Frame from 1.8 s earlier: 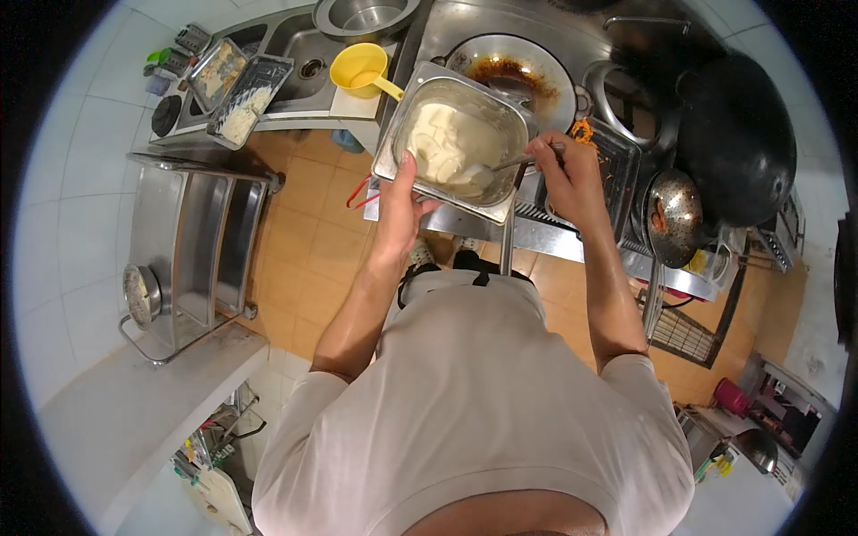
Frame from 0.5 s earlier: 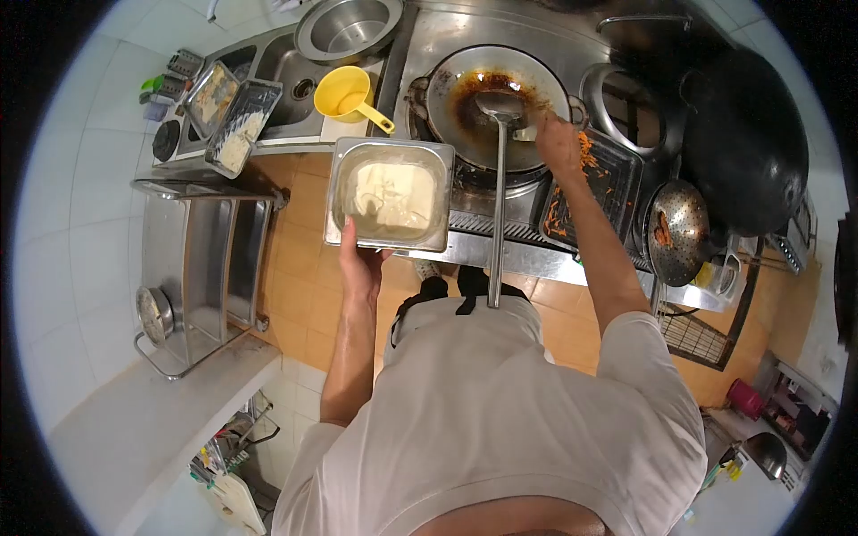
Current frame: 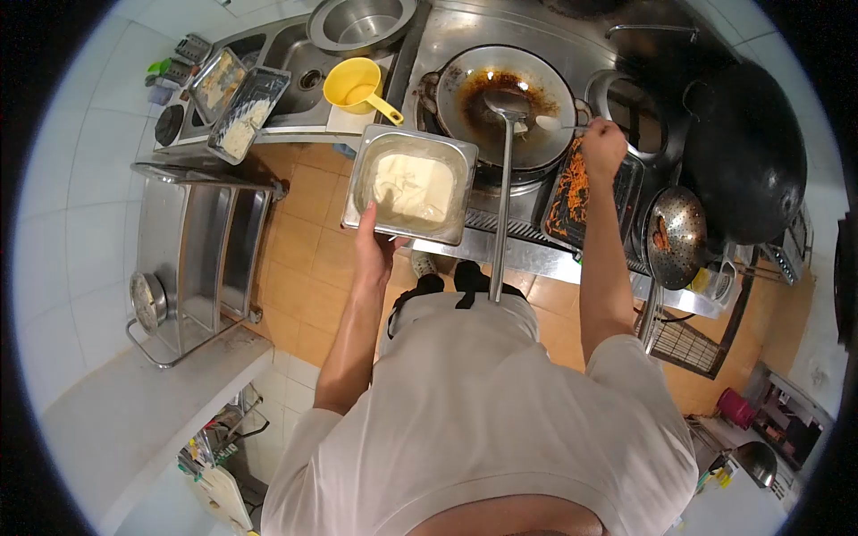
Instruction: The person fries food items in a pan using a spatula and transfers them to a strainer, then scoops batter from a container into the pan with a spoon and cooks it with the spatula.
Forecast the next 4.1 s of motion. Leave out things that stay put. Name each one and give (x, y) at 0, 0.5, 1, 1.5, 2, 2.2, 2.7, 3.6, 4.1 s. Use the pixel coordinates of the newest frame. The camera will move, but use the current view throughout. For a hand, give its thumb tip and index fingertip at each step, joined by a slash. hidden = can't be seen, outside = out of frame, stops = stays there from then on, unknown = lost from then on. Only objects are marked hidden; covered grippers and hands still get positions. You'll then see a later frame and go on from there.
rectangular steel batter container: (410, 185) (446, 180) (440, 186) (434, 191) (437, 175) (443, 161) (491, 129) (453, 142) (401, 180)
metal spoon: (568, 126) (491, 182) (479, 200) (489, 208) (534, 166) (567, 141) (575, 124) (599, 121) (556, 125)
left hand: (369, 202)/(387, 193) (396, 194)/(413, 179) (387, 201)/(402, 183) (383, 205)/(403, 190) (387, 186)/(417, 178) (395, 172)/(421, 168) (447, 129)/(471, 136) (409, 149)/(430, 148) (358, 200)/(378, 190)
right hand: (600, 118)/(596, 123) (521, 185)/(519, 182) (514, 189)/(514, 186) (518, 177)/(508, 189) (585, 150)/(567, 160) (615, 137)/(598, 142) (617, 117)/(601, 123) (633, 116)/(619, 122) (566, 109)/(569, 114)

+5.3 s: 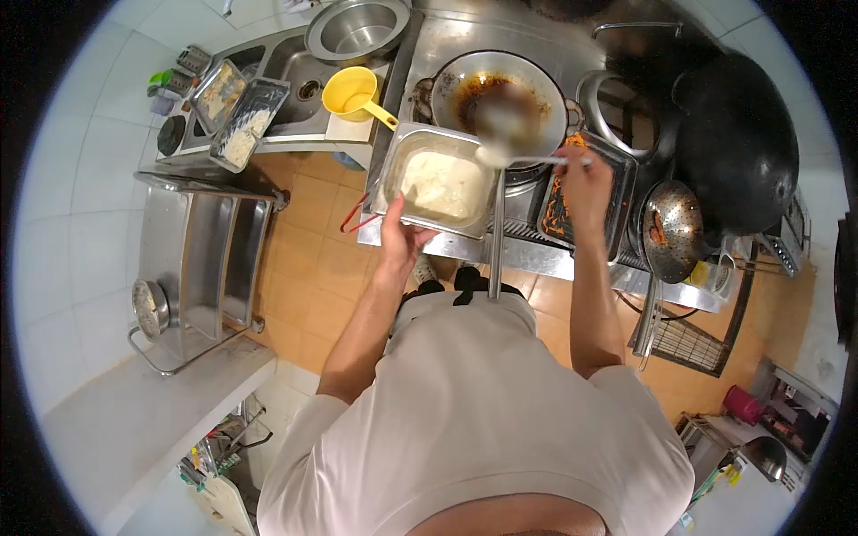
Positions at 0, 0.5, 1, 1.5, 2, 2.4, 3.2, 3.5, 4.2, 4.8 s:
rectangular steel batter container: (437, 180) (387, 191) (316, 213) (317, 217) (336, 225) (339, 228) (340, 225) stops
metal spoon: (532, 159) (409, 219) (348, 231) (353, 232) (369, 241) (371, 243) (372, 241) (372, 239) stops
long-handled metal spatula: (500, 194) (500, 194) (541, 172) (558, 179) (580, 166) (574, 170) (577, 165) (575, 167) (566, 161) (572, 166)
left hand: (397, 194)/(418, 189) (338, 212)/(369, 198) (276, 243)/(303, 224) (279, 251)/(304, 230) (300, 265)/(322, 238) (303, 269)/(323, 241) (305, 266)/(326, 239) (305, 262)/(327, 237) (304, 260)/(326, 235) (308, 256)/(329, 232)
right hand: (570, 152)/(557, 154) (494, 250)/(527, 228) (549, 250)/(557, 238) (599, 255)/(601, 248) (616, 238)/(618, 229) (617, 236)/(616, 226) (606, 236)/(607, 227) (601, 234)/(601, 227) (598, 234)/(595, 224) (604, 242)/(600, 233)

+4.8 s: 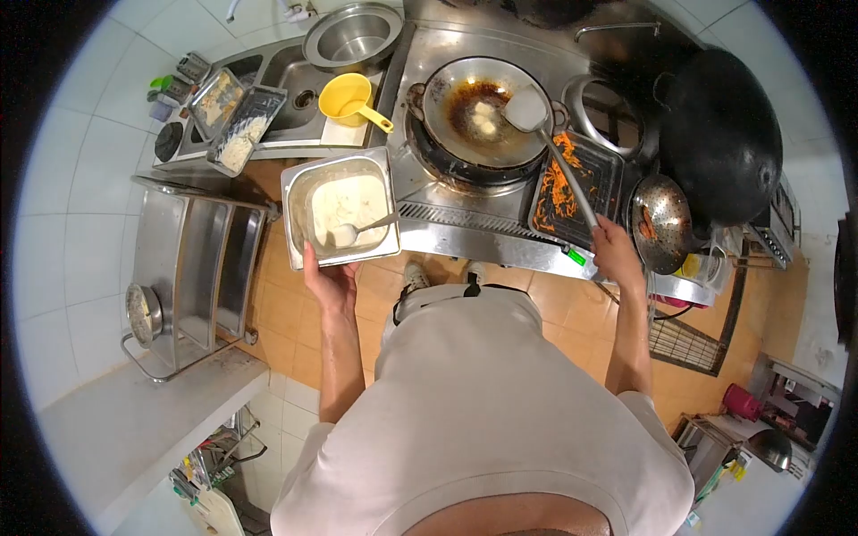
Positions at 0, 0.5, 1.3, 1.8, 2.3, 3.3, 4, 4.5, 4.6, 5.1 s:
right hand: (594, 228)/(589, 221) (589, 225)/(584, 219) (579, 223)/(576, 216) (578, 219)/(578, 207) (582, 219)/(579, 207) (590, 217)/(586, 204) stops

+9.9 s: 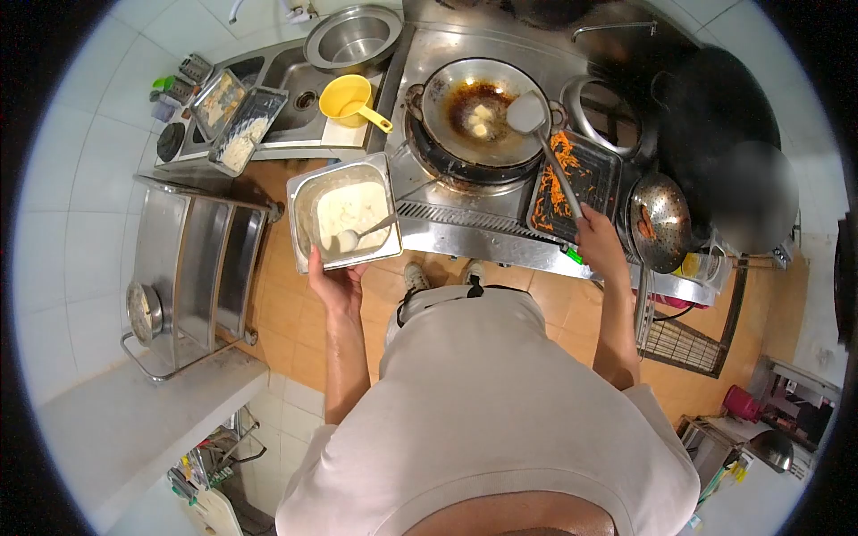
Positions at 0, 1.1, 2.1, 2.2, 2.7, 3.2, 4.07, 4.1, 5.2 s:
rectangular steel batter container: (345, 212) (340, 211) (348, 210) (348, 210) (346, 209) (339, 210) (317, 220) (318, 222) (350, 308)
metal spoon: (371, 229) (367, 226) (373, 228) (374, 228) (370, 227) (364, 228) (336, 240) (338, 241) (358, 328)
long-handled metal spatula: (551, 157) (549, 143) (551, 147) (542, 152) (549, 147) (527, 139) (518, 184) (517, 185) (518, 175)
left hand: (312, 246)/(335, 228) (308, 244)/(330, 224) (316, 244)/(338, 227) (317, 243)/(339, 226) (315, 244)/(336, 225) (308, 245)/(329, 226) (282, 249)/(301, 233) (282, 249)/(302, 233) (316, 331)/(332, 316)
right hand: (580, 217)/(577, 207) (575, 211)/(575, 198) (576, 215)/(574, 196) (575, 217)/(572, 200) (582, 220)/(580, 202) (556, 221)/(559, 194) (526, 251)/(539, 234) (524, 254)/(537, 240) (509, 260)/(507, 257)

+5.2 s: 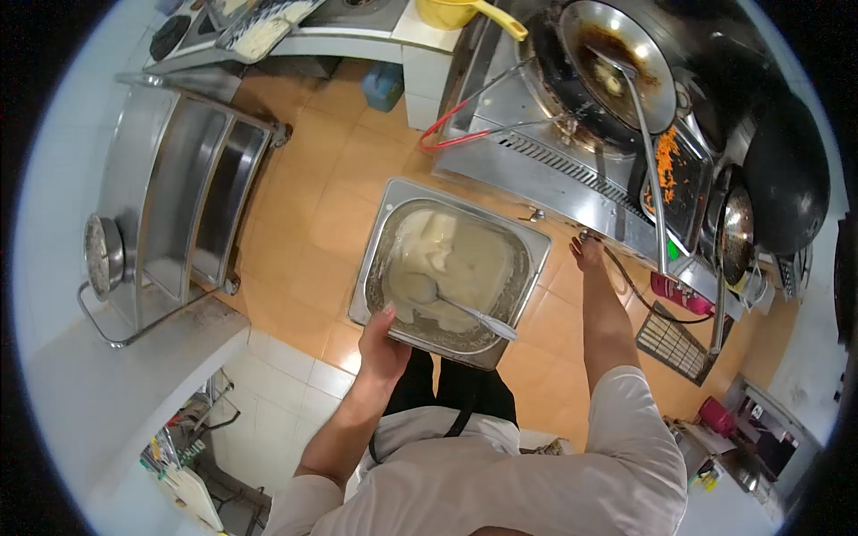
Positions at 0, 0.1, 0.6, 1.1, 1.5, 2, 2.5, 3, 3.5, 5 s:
rectangular steel batter container: (449, 272) (443, 269) (413, 267) (418, 265) (417, 261) (417, 260) (417, 262) (411, 261) (406, 262) (381, 284)
metal spoon: (460, 307) (451, 306) (426, 301) (432, 303) (431, 298) (431, 297) (429, 299) (425, 297) (419, 299) (399, 319)
stove gas valve handle: (586, 237) (568, 235) (543, 232) (545, 229) (548, 227) (537, 222) (539, 226) (527, 224) (528, 226) (556, 235)
left hand: (386, 307)/(408, 281) (378, 308)/(400, 280) (353, 313)/(373, 284) (353, 317)/(373, 287) (348, 313)/(373, 282) (349, 313)/(372, 281) (349, 315)/(369, 283) (344, 315)/(368, 284) (341, 317)/(364, 287) (314, 337)/(337, 301)
right hand: (586, 234)/(584, 230) (587, 231)/(584, 227) (595, 230)/(587, 227) (596, 232)/(590, 227) (593, 230)/(588, 226) (594, 230)/(588, 225) (594, 231)/(589, 225) (595, 230)/(588, 225) (593, 230)/(587, 226) (531, 323)/(527, 324)

